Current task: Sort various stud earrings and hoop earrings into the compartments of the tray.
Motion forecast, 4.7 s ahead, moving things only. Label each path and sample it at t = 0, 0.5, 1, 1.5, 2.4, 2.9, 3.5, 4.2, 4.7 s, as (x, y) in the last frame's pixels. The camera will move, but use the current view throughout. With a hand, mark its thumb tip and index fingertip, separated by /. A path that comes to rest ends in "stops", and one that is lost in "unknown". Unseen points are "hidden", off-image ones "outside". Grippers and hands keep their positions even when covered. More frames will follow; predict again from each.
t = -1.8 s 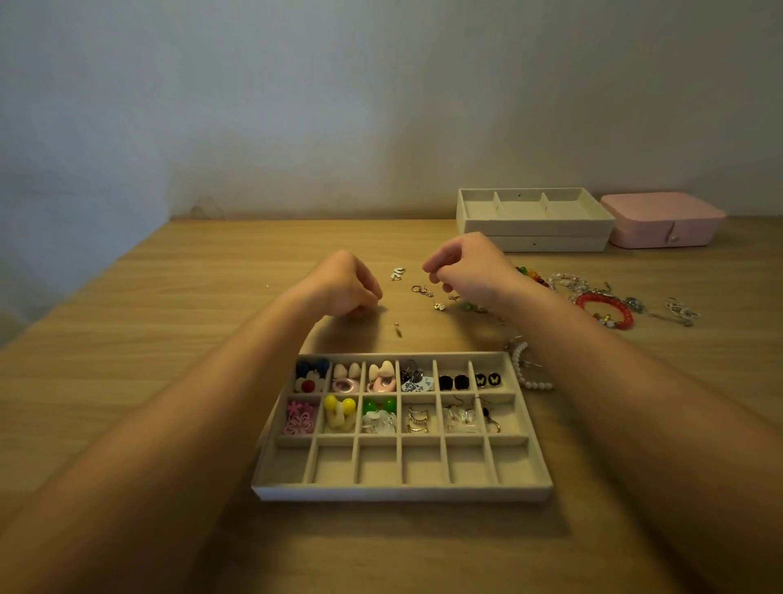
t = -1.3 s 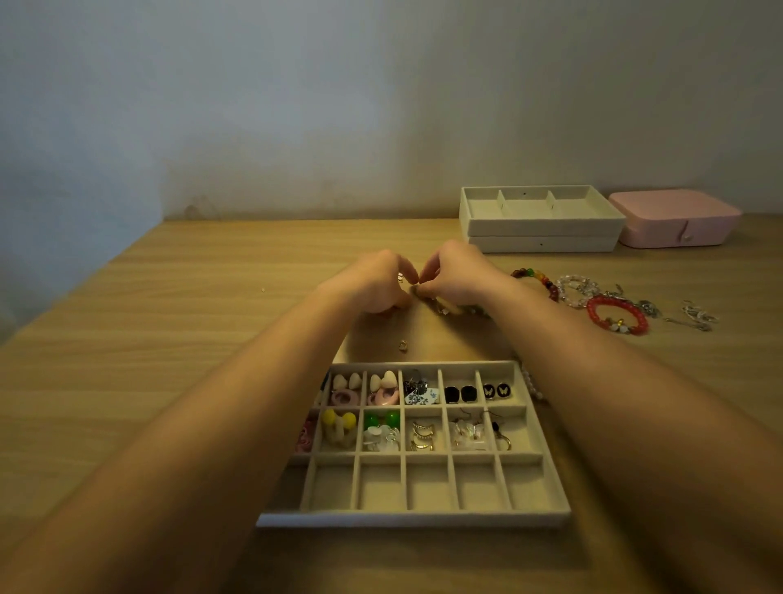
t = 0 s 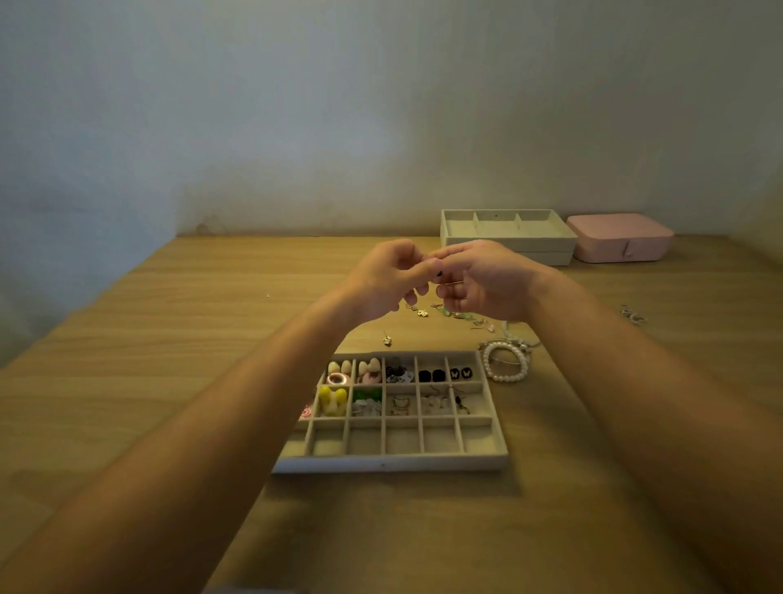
green drop earring with dark stud: (439, 277) (463, 310) (472, 315) (457, 328) (468, 350) (468, 357) (474, 380) (472, 404) (471, 403)
left hand: (439, 263)/(432, 275) (466, 271)/(469, 298) (472, 320)/(468, 322) (455, 335)/(453, 334) (466, 351)/(473, 349) (470, 361)/(469, 367) (451, 351)/(455, 368) (442, 358)/(443, 363) (442, 359)/(444, 370)
right hand: (429, 271)/(416, 275) (470, 283)/(450, 281) (476, 320)/(469, 312) (471, 336)/(459, 326) (466, 347)/(463, 340) (471, 353)/(464, 345) (477, 381)/(469, 378) (475, 397)/(462, 390) (475, 383)/(461, 393)

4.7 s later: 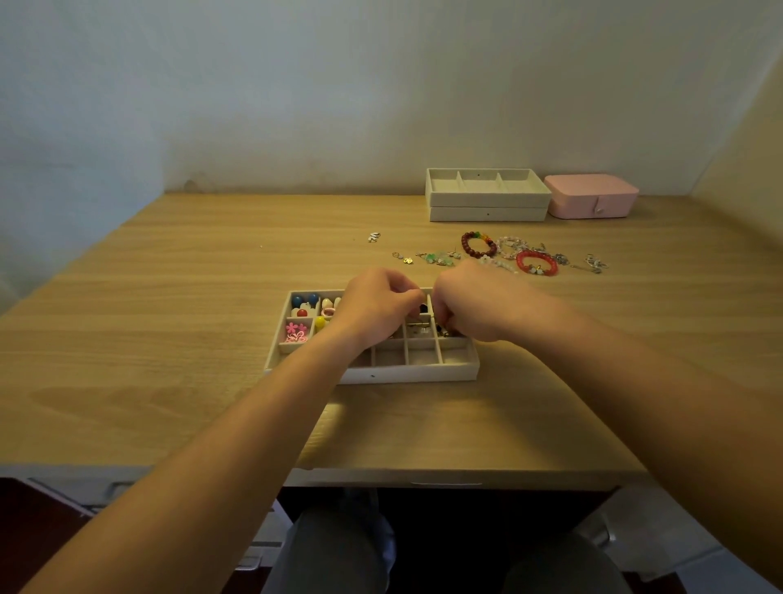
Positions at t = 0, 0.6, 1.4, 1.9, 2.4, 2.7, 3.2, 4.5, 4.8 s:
left hand: (424, 291)/(426, 301) (422, 300)/(444, 307) (433, 297)/(450, 302) (447, 307)/(449, 308) (445, 305)/(449, 303) (450, 315)/(458, 322) (446, 309)/(456, 313) (385, 292)/(384, 277) (363, 275)/(370, 279)
right hand: (453, 313)/(441, 323) (464, 302)/(441, 319) (466, 301)/(444, 314) (487, 289)/(469, 300) (477, 293)/(463, 302) (482, 295)/(466, 306) (482, 294)/(467, 305) (444, 286)/(442, 283) (434, 273)/(438, 291)

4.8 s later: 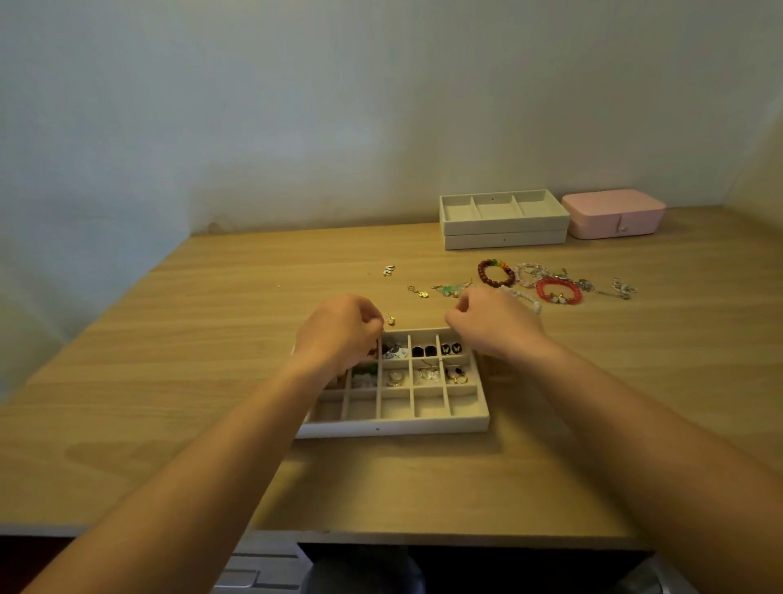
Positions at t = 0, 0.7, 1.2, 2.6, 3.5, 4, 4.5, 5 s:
small black and gold earring: hidden hidden (408, 312) (385, 276) hidden hidden (318, 355) (323, 358)
left hand: (378, 317)/(385, 319) (375, 271)/(380, 278) (370, 280)/(377, 281) (378, 278)/(380, 270) (291, 347)/(298, 346) (336, 346)/(337, 341) (320, 348)/(303, 342) (324, 360)/(308, 342)
right hand: (450, 311)/(455, 328) (416, 293)/(415, 285) (414, 280)/(407, 279) (390, 278)/(383, 275) (375, 329)/(373, 330) (406, 304)/(399, 305) (320, 352)/(314, 345) (325, 358)/(327, 350)

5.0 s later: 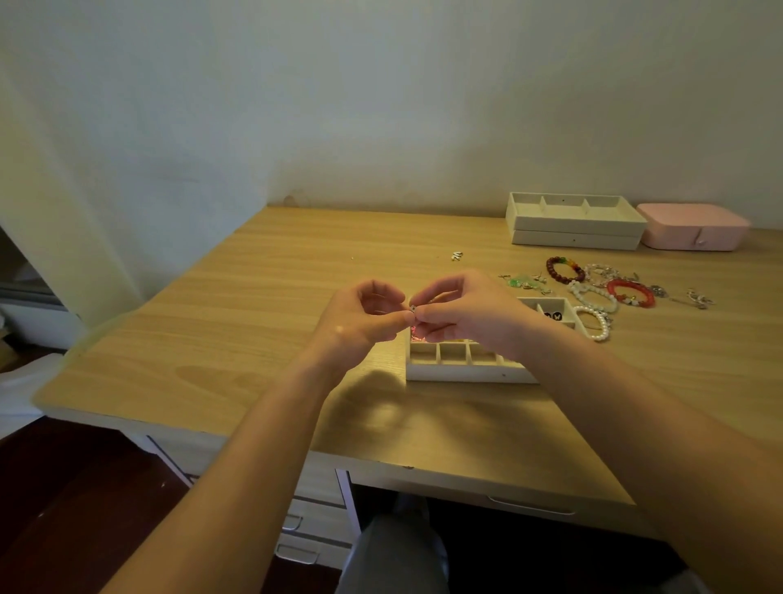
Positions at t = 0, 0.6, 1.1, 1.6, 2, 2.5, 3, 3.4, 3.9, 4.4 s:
small black and gold earring: (414, 317) (417, 335) (423, 345) (421, 359) stops
left hand: (414, 320)/(402, 301) (414, 343)/(403, 319) (397, 326)/(387, 314) (398, 327)/(398, 325) (397, 328)/(397, 327) (408, 337)/(403, 328) (410, 338)/(404, 328) (413, 336)/(407, 329) (408, 285)/(410, 280) (455, 281)/(460, 277)
right hand: (415, 318)/(413, 313) (423, 329)/(412, 329) (422, 342)/(418, 336) (421, 350)/(417, 350) (422, 349)/(411, 352) (429, 327)/(417, 330) (429, 331)/(415, 335) (429, 330)/(417, 334) (470, 263)/(459, 263) (470, 269)/(464, 266)

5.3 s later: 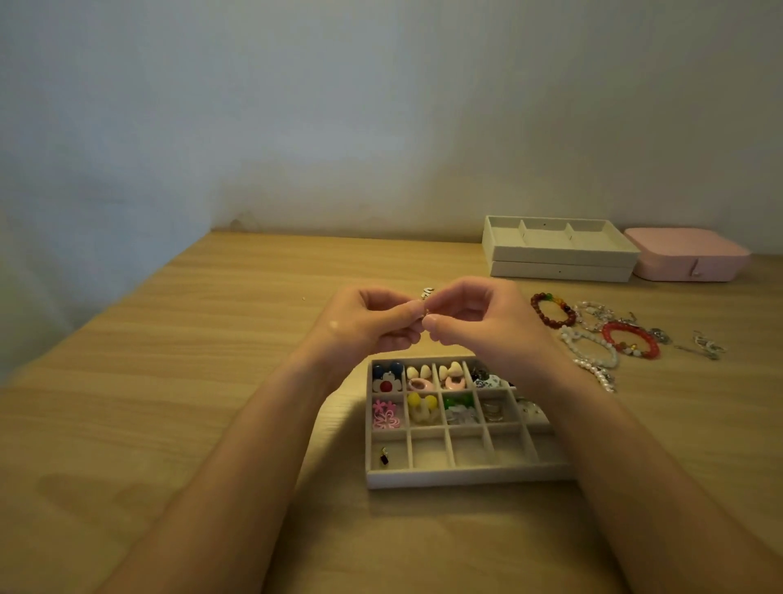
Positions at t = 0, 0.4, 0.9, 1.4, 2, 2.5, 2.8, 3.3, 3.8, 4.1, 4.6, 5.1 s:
small black and gold earring: (422, 318) (426, 304) (425, 298) (415, 309) (398, 387) (385, 405) (392, 443) (392, 459) stops
left hand: (424, 309)/(428, 312) (415, 308)/(425, 296) (418, 304)/(422, 290) (417, 310)/(406, 297) (395, 386)/(376, 373) (385, 399)/(367, 384) (362, 419)/(378, 419) (367, 426)/(380, 431) (364, 427)/(378, 429) (362, 428)/(379, 428) (360, 424)/(383, 439) (360, 431)/(388, 439)
right hand: (423, 319)/(421, 307) (434, 300)/(428, 296) (423, 311)/(416, 307) (419, 307)/(414, 294) (405, 382)/(397, 372) (386, 401)/(386, 397) (393, 435)/(382, 433) (402, 435)/(382, 447) (400, 420)/(376, 439) (401, 416)/(383, 423) (411, 420)/(385, 426) (409, 423)/(382, 432)

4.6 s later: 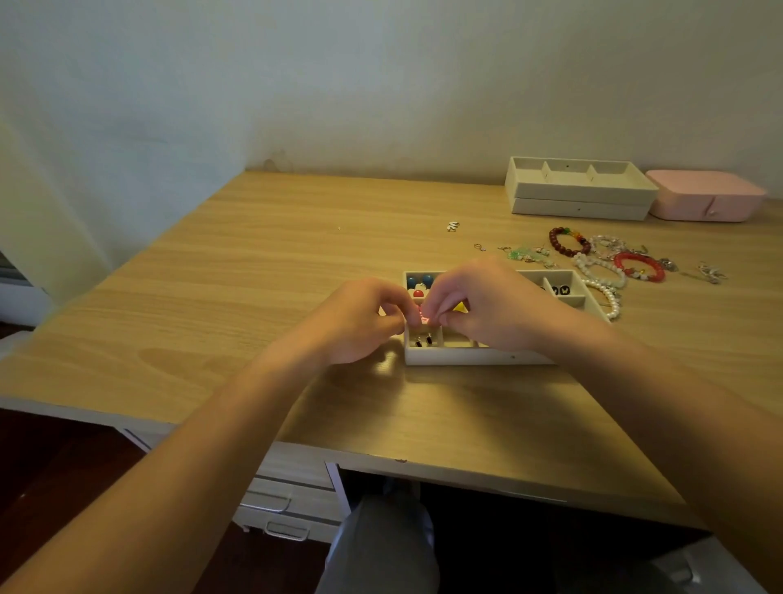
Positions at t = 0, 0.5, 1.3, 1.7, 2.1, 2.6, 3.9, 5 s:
small silver earring: (453, 225) (453, 225) (453, 225) (453, 225) (453, 225) (453, 225) (442, 229) (473, 236)
left hand: (399, 317)/(420, 326) (399, 323)/(422, 330) (402, 324)/(425, 337) (418, 312)/(410, 300) (407, 334)/(410, 303) (428, 233)/(427, 230) (425, 217)/(427, 213) (465, 238)/(470, 228)
right hand: (443, 313)/(421, 317) (441, 316)/(418, 322) (442, 318)/(420, 321) (458, 296)/(446, 295) (460, 324)/(453, 329) (485, 218)/(468, 219) (439, 228)/(445, 232) (483, 233)/(477, 223)

